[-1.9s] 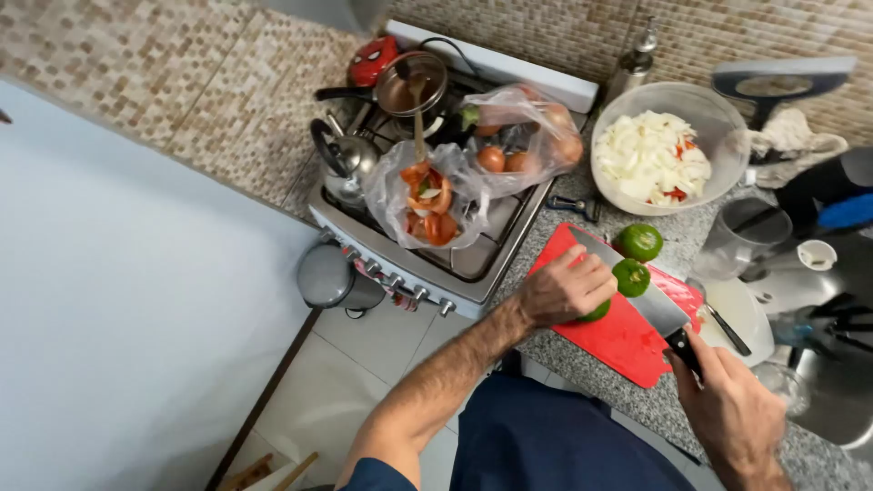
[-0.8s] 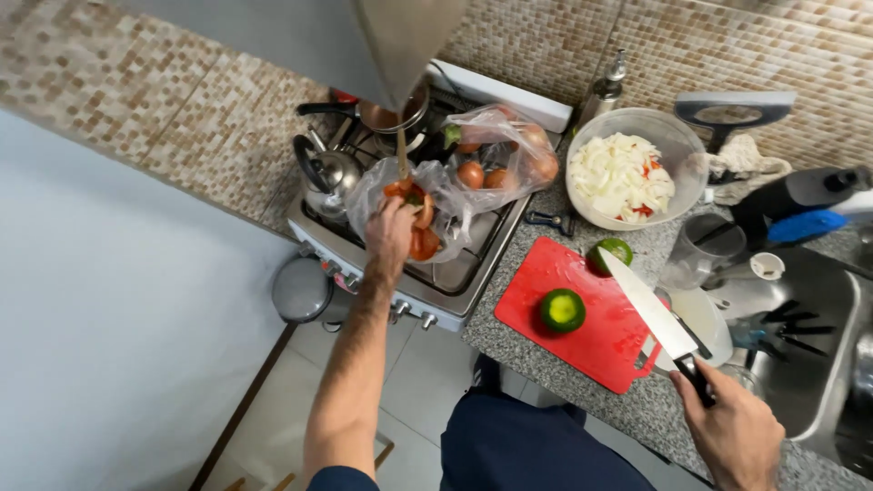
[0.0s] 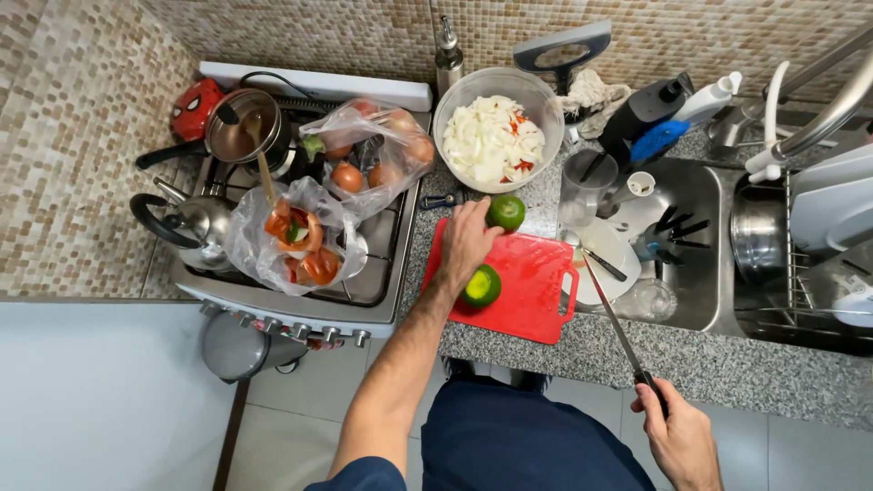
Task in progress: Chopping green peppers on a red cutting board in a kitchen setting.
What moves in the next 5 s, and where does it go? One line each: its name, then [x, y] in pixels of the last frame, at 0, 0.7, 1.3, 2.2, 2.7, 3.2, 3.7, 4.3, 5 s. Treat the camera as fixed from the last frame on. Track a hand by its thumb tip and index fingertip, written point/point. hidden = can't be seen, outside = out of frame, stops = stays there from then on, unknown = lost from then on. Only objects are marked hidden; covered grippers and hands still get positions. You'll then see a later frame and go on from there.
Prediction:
large black-handled kitchen knife: [622, 338] [562, 343] [530, 328] [509, 322] [504, 319] [504, 317] [504, 320] [517, 328] [539, 337]
round green vegetable: [479, 286] [480, 296] [486, 289] [485, 289] [482, 292] [484, 291] [486, 293] [458, 295] [474, 302]
left hand: [501, 233]/[486, 199] [470, 321]/[483, 274] [492, 321]/[470, 278] [484, 313]/[469, 284] [482, 312]/[463, 275] [484, 312]/[465, 269] [490, 317]/[468, 272] [464, 311]/[446, 271] [483, 328]/[475, 270]
right hand: [641, 391]/[637, 392] [597, 389]/[602, 387] [565, 370]/[575, 371] [537, 364]/[546, 370] [526, 355]/[541, 366] [523, 348]/[542, 360] [518, 342]/[536, 349] [538, 363]/[554, 370] [578, 384]/[590, 394]

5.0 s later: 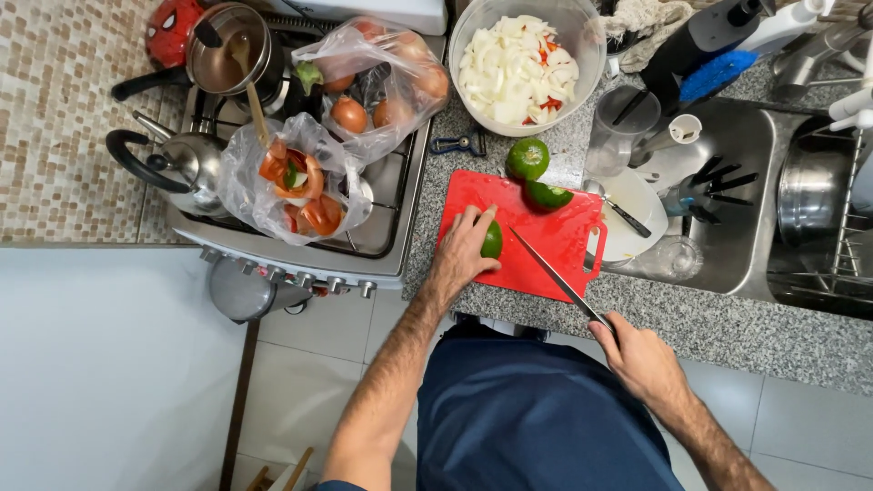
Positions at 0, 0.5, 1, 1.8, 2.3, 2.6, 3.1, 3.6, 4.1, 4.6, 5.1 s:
large black-handled kitchen knife: [559, 280] [565, 264] [533, 262] [531, 264] [532, 265] [531, 265] [528, 259] [516, 249] [540, 295] [526, 269] [521, 261]
left hand: [500, 268]/[495, 206] [499, 266]/[489, 224] [511, 261]/[497, 222] [504, 257]/[500, 225] [504, 256]/[500, 225] [504, 257]/[500, 225] [504, 256]/[500, 227] [503, 257]/[508, 226] [501, 256]/[506, 231] [503, 256]/[495, 225] [504, 255]/[495, 225]
right hand: [597, 328]/[608, 338] [589, 311]/[598, 315] [556, 307]/[565, 315] [551, 304]/[561, 315] [549, 306]/[560, 316] [549, 307]/[558, 317] [543, 295]/[555, 309] [530, 286]/[542, 293] [564, 344]/[574, 352] [547, 314]/[555, 322] [543, 300]/[554, 312]

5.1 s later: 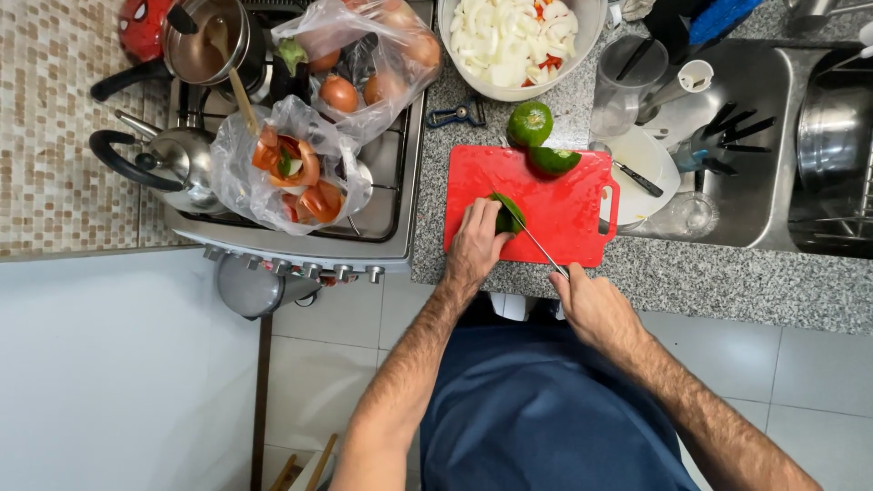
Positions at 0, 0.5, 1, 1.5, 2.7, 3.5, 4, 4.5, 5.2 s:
large black-handled kitchen knife: [532, 239] [525, 234] [561, 267] [532, 249] [560, 280] [523, 253] [523, 252] [522, 247] [508, 234]
right hand: [558, 277]/[570, 288] [544, 272]/[558, 276] [589, 321]/[605, 330] [555, 292]/[567, 299] [593, 341]/[607, 350] [542, 294]/[556, 299] [544, 293]/[557, 300] [543, 290]/[558, 296] [527, 272]/[542, 278]

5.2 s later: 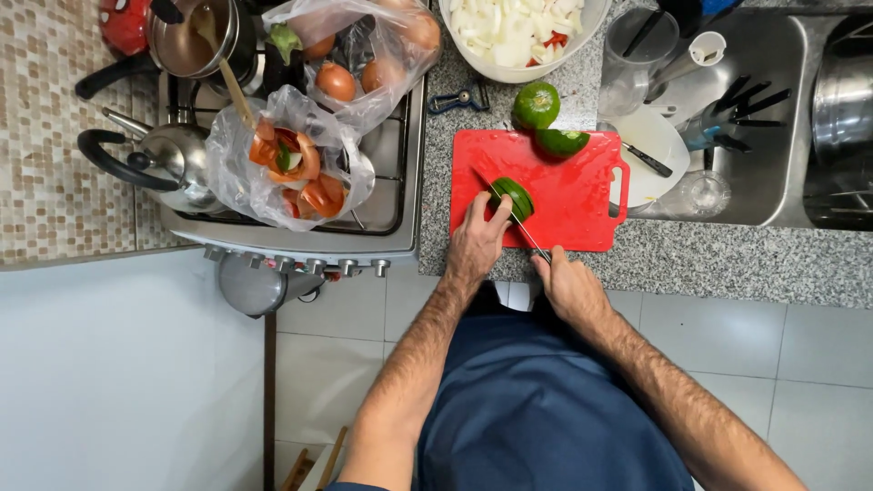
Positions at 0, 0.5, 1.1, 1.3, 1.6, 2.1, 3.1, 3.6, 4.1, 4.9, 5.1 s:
large black-handled kitchen knife: [517, 222] [555, 259] [529, 245] [529, 245] [523, 237] [511, 225] [606, 235] [509, 152] [510, 157] [546, 217] [534, 222]
round green vegetable: [511, 200] [509, 205] [510, 206] [510, 206] [512, 206] [512, 202] [516, 211] [516, 211] [514, 220] [489, 204] [501, 207]
left hand: [509, 219]/[509, 198] [505, 224]/[495, 206] [506, 225]/[494, 208] [505, 226]/[494, 209] [503, 227]/[495, 207] [501, 220]/[505, 201] [504, 222]/[509, 200] [506, 223]/[509, 205] [500, 234]/[504, 220] [489, 231]/[474, 206] [497, 237]/[487, 220]
right hand: [537, 260]/[552, 265] [578, 312]/[592, 321] [544, 279]/[558, 285] [546, 281]/[563, 286] [540, 271]/[558, 278] [531, 266]/[548, 269] [612, 298]/[634, 300] [529, 216]/[547, 202] [532, 217]/[548, 199] [556, 262]/[572, 265] [548, 271]/[562, 273]

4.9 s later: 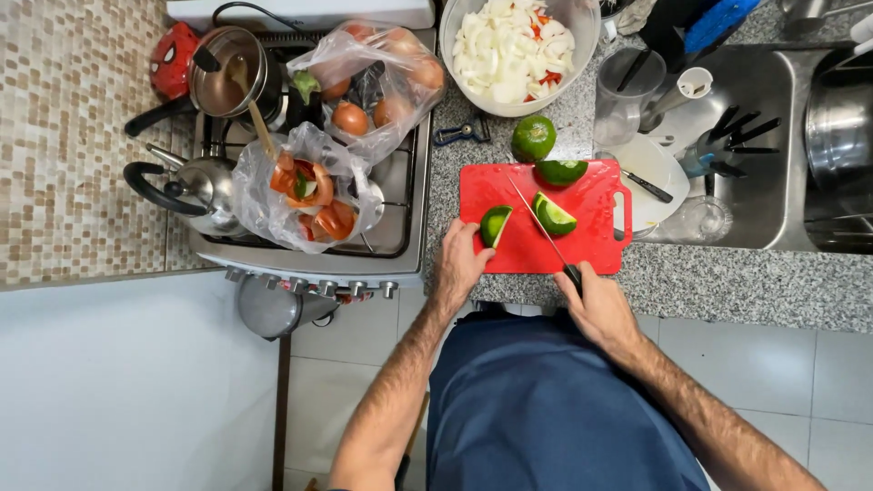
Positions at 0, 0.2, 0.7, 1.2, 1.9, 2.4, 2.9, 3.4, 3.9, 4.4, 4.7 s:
large black-handled kitchen knife: [547, 236] [536, 242] [525, 243] [523, 246] [518, 256] [517, 256] [514, 251] [509, 239] [509, 239] [551, 301] [543, 269]
left hand: [494, 251]/[479, 229] [502, 257]/[492, 242] [510, 252]/[492, 221] [508, 248]/[495, 216] [501, 243]/[495, 224] [501, 244]/[495, 224] [501, 244]/[495, 225] [503, 244]/[495, 225] [502, 242]/[507, 227] [504, 244]/[506, 230] [501, 243]/[495, 225]
right hand: [558, 278]/[574, 283] [550, 288]/[565, 291] [536, 288]/[548, 291] [532, 286]/[542, 294] [526, 293]/[539, 299] [526, 289]/[539, 299] [524, 283]/[538, 296] [522, 279]/[537, 287] [520, 278]/[535, 287] [572, 348]/[584, 363] [554, 316]/[565, 332]

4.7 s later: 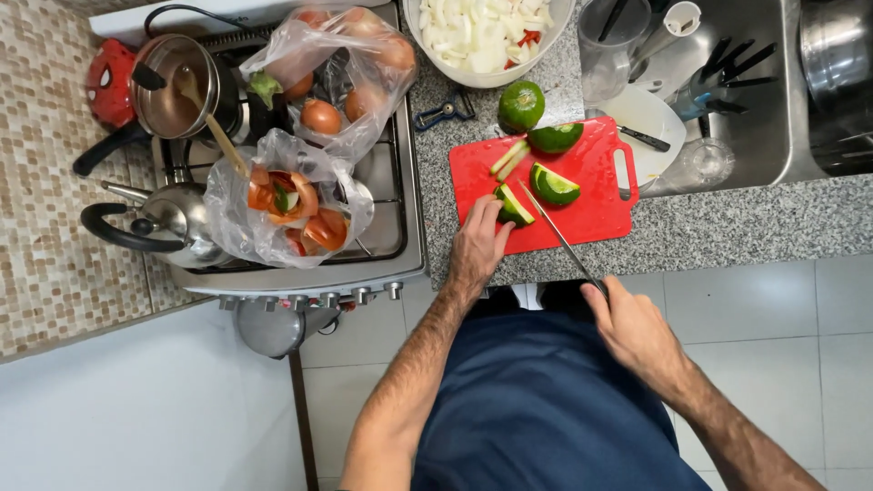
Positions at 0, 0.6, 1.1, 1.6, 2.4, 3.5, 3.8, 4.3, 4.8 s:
large black-handled kitchen knife: [565, 243] [539, 244] [533, 239] [520, 227] [550, 262] [558, 253] [610, 275] [528, 157] [587, 165]
round green vegetable: [513, 206] [511, 205] [511, 207] [510, 207] [508, 210] [523, 217] [530, 213] [548, 221] [557, 223]
pale green vegetable strips: [510, 160] [510, 160] [510, 160] [510, 160] [504, 150] [524, 201] hidden hidden hidden
left hand: [512, 222]/[502, 204] [511, 222]/[502, 205] [508, 221]/[503, 204] [510, 227]/[502, 206] [501, 166]/[490, 153] [520, 211]/[530, 197] [516, 221]/[531, 191] [529, 224]/[536, 205] [551, 239]/[552, 205]
right hand: [586, 291]/[598, 305] [556, 282]/[570, 288] [550, 271]/[563, 284] [542, 267]/[559, 275] [572, 300]/[587, 312] [584, 288]/[602, 288] [651, 319]/[678, 321] [565, 216]/[571, 184] [607, 224]/[625, 208]

